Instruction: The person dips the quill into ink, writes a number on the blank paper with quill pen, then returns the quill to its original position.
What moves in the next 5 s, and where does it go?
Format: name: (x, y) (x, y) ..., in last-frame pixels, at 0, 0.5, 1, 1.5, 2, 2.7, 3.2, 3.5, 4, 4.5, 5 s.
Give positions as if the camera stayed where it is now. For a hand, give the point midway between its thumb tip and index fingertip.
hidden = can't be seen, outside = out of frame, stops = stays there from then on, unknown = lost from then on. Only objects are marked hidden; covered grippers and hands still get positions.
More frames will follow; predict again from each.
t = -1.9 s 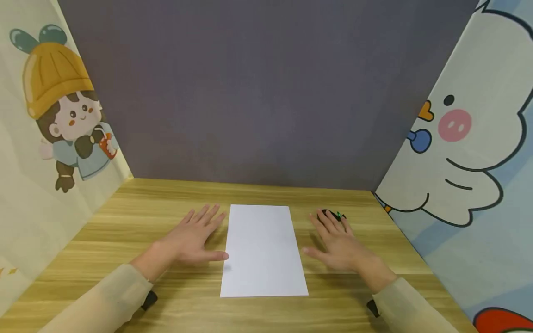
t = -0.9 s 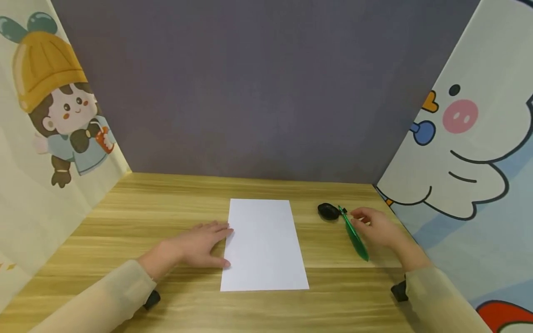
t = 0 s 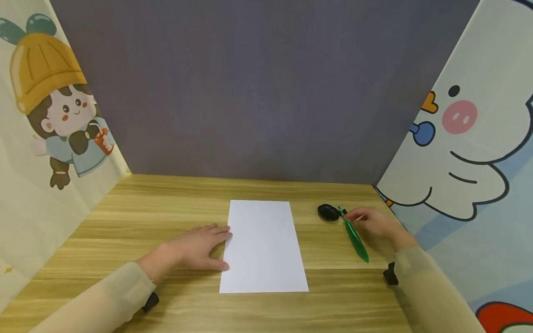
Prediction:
green feather quill pen: (353, 234) (352, 234) (353, 235) (353, 234) (351, 227) (357, 206) (355, 196) stops
right hand: (353, 222) (349, 224) (350, 226) (353, 223) (356, 220) (349, 210) (345, 205) (345, 204) (346, 205) stops

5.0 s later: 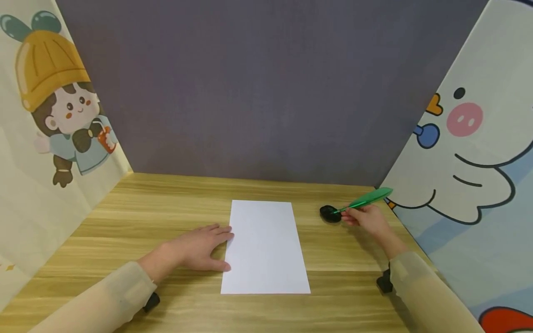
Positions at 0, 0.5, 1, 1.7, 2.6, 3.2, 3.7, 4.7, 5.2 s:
green feather quill pen: (362, 201) (360, 202) (363, 201) (339, 200) (307, 199) (297, 197) (295, 196) stops
right hand: (350, 210) (349, 212) (349, 209) (326, 209) (296, 207) (287, 206) (284, 205) stops

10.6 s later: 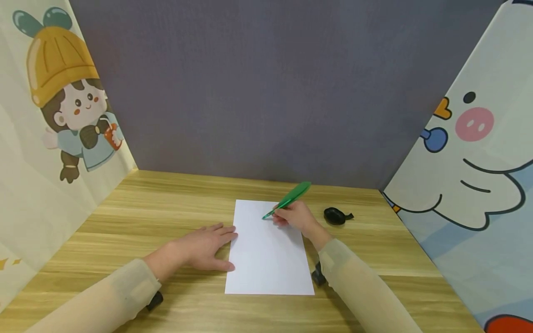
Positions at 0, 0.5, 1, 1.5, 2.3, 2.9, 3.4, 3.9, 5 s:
green feather quill pen: (286, 201) (285, 202) (283, 203) (282, 204) (281, 206) (280, 207) (279, 209) (279, 211) (276, 216)
right hand: (277, 212) (275, 214) (274, 215) (271, 217) (271, 219) (269, 221) (269, 223) (269, 225) (267, 233)

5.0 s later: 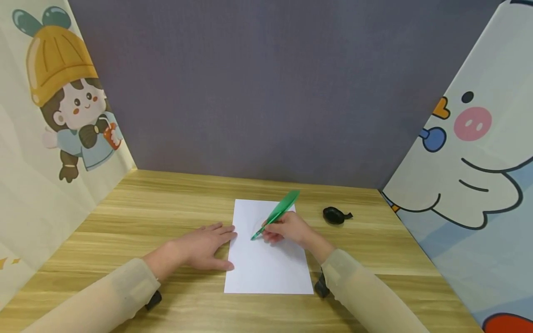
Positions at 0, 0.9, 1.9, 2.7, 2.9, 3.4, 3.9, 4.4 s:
green feather quill pen: (276, 216) (274, 220) (275, 225) (278, 230) (278, 231) (281, 233) (285, 236) (291, 237)
right hand: (266, 232) (265, 237) (266, 244) (269, 250) (270, 250) (274, 253) (278, 255) (283, 257)

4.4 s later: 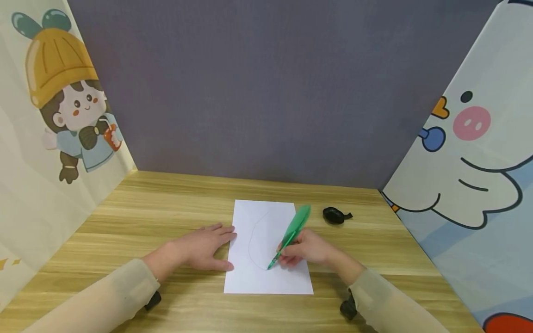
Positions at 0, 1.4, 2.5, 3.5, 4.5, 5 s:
green feather quill pen: (290, 237) (304, 233) (310, 226) (312, 219) (311, 215) (308, 213)
right hand: (282, 257) (297, 254) (303, 245) (304, 236) (301, 230) (298, 226)

